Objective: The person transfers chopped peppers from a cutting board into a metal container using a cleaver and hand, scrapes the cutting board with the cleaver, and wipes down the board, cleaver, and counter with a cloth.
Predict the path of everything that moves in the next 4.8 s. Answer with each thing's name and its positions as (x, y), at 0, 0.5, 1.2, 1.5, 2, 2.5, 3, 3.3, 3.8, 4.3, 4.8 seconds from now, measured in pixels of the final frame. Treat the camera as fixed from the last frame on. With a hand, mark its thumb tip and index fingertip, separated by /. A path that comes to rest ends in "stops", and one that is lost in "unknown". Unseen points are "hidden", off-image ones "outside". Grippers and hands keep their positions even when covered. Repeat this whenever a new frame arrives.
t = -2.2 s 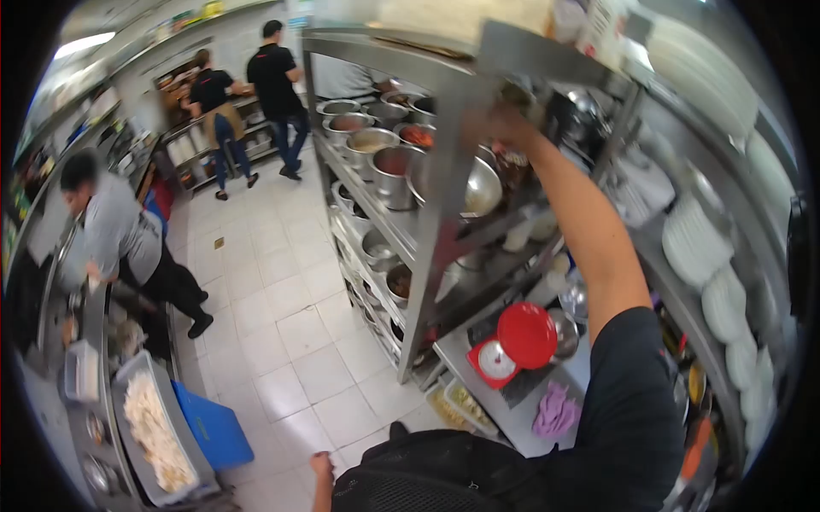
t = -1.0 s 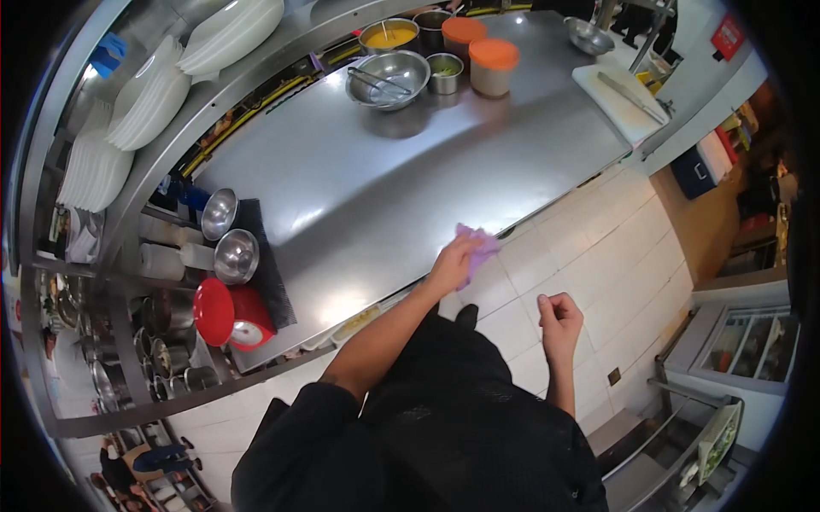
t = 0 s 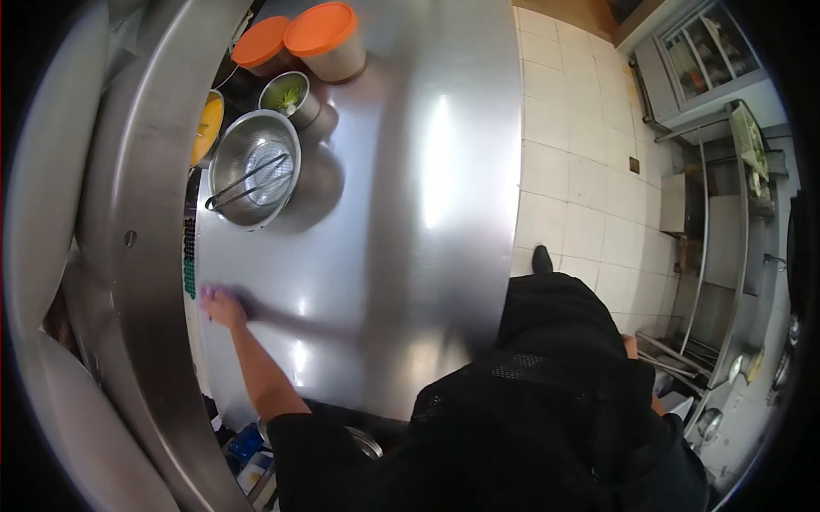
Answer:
purple cloth: (213, 300) (610, 202) (460, 40) outside outside outside outside outside stops
left hand: (223, 290)/(219, 287) (585, 198)/(594, 179) (464, 71)/(447, 55) (418, 2)/(415, 0) outside outside outside outside stops
right hand: (612, 335)/(615, 337) (608, 286)/(605, 286) (592, 101)/(591, 103) (556, 28)/(555, 31) outside outside outside outside outside outside outside

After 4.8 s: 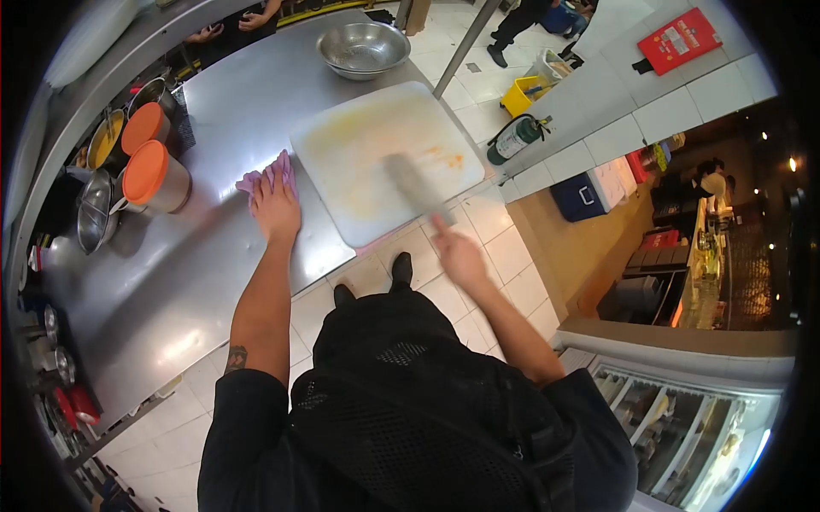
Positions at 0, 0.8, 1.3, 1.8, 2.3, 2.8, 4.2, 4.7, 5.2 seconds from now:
steel cleaver: (415, 187) (361, 192) (394, 161) (415, 146) (340, 150) (341, 187) (430, 174) (401, 205) (410, 219)
right hand: (431, 240)/(431, 216) (401, 230)/(397, 206) (413, 202)/(414, 182) (407, 187)/(412, 166) (364, 188)/(366, 165) (383, 228)/(377, 204) (441, 227)/(438, 206) (434, 257)/(430, 234) (447, 271)/(443, 246)

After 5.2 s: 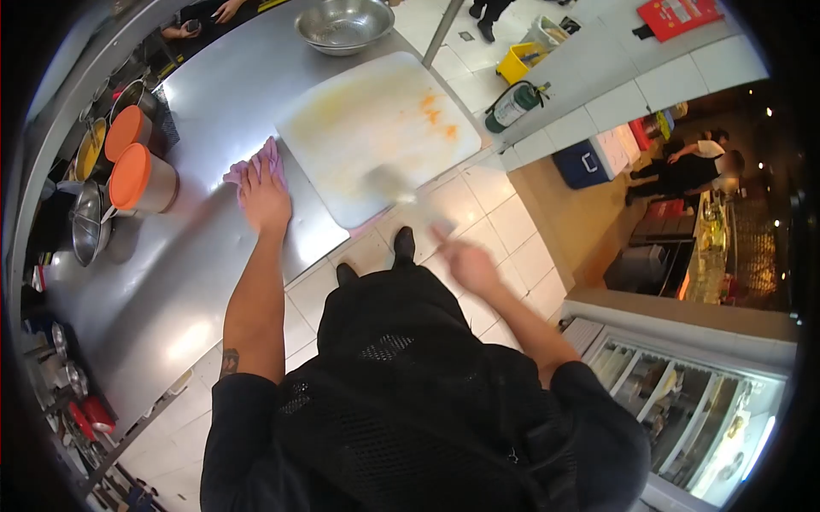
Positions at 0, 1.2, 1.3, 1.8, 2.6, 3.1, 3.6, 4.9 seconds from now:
purple cloth: (255, 166) (259, 164) (258, 164) (258, 165) (258, 165) (261, 165) (267, 157) (256, 133)
steel cleaver: (404, 196) (340, 177) (343, 179) (347, 186) (368, 159) (413, 143) (394, 166) (453, 152)
left hand: (274, 172)/(263, 153) (274, 169)/(263, 152) (274, 169)/(263, 152) (274, 170)/(264, 153) (274, 170)/(263, 154) (275, 171)/(265, 155) (277, 151)/(264, 144) (285, 120)/(265, 115)
right hand: (445, 248)/(440, 222) (376, 220)/(368, 194) (376, 221)/(369, 193) (372, 235)/(369, 200) (400, 193)/(399, 175) (432, 181)/(432, 161) (421, 207)/(415, 181) (464, 198)/(464, 174)

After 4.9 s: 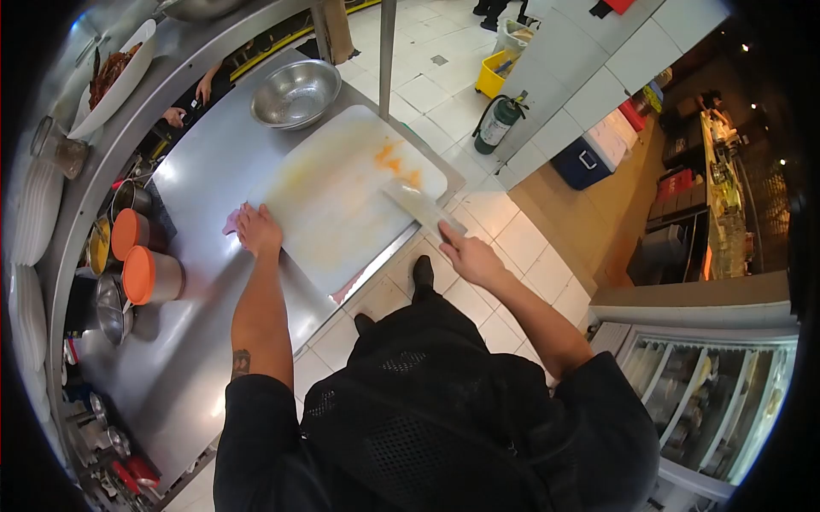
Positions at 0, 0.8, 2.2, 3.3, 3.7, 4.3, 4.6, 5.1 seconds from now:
steel cleaver: (420, 207) (409, 226) (413, 217) (419, 162) (451, 149) (445, 130) (431, 152) (437, 142)
right hand: (439, 252)/(436, 227) (446, 256)/(438, 232) (448, 246)/(441, 223) (445, 201)/(438, 178) (470, 167)/(465, 166) (463, 140)/(457, 150) (452, 188)/(446, 169) (462, 160)/(456, 155)

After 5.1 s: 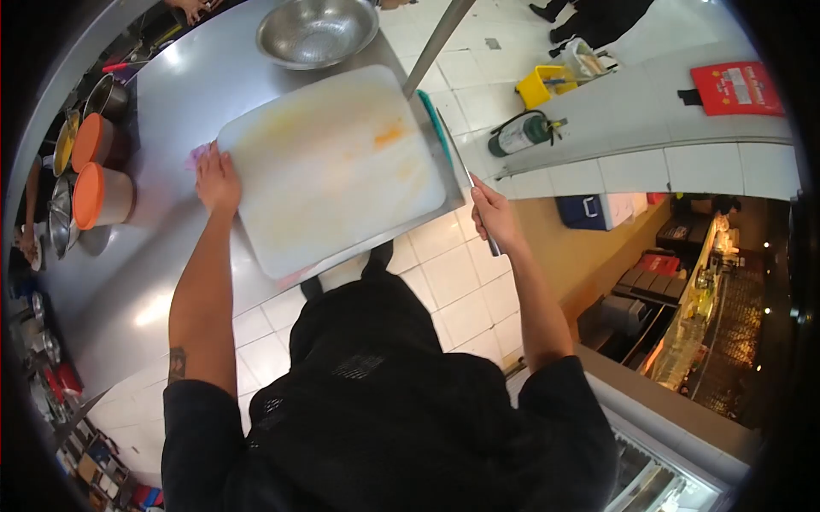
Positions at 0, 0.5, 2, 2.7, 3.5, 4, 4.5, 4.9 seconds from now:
steel cleaver: (456, 150) (472, 131) (468, 136) (325, 223) (327, 221) (348, 199) (397, 163) (393, 149)
right hand: (473, 185)/(469, 172) (480, 159)/(476, 148) (462, 192)/(471, 168) (357, 283)/(350, 239) (355, 275)/(357, 237) (377, 250)/(377, 217) (400, 217)/(405, 186) (375, 206)/(385, 177)

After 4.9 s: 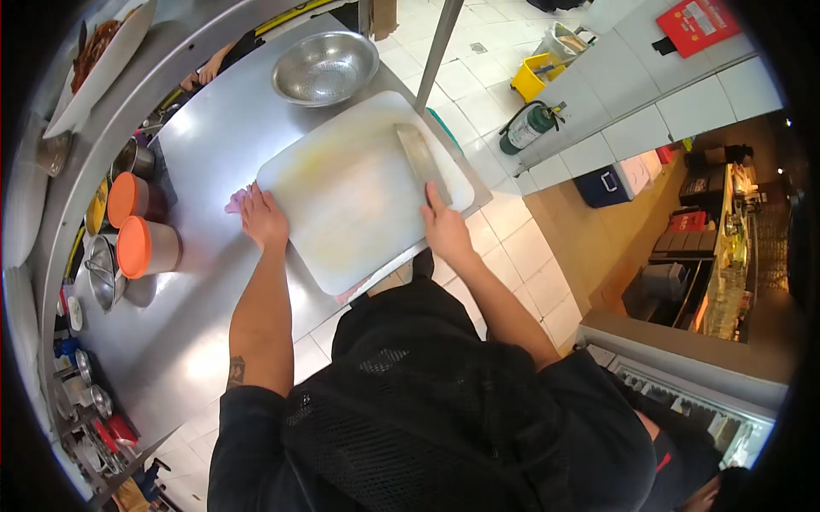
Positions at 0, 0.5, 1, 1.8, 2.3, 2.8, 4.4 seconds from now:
purple cloth: (240, 201) (241, 200) (242, 200) (266, 272) (309, 237) (343, 211) (321, 153)
steel cleaver: (419, 160) (389, 186) (471, 137) (480, 136) (490, 147) (485, 124) (517, 125)
right hand: (414, 212)/(418, 187) (404, 235)/(404, 206) (491, 170)/(483, 156) (503, 166)/(491, 156) (506, 172)/(499, 165) (501, 160)/(497, 153) (534, 152)/(524, 145)

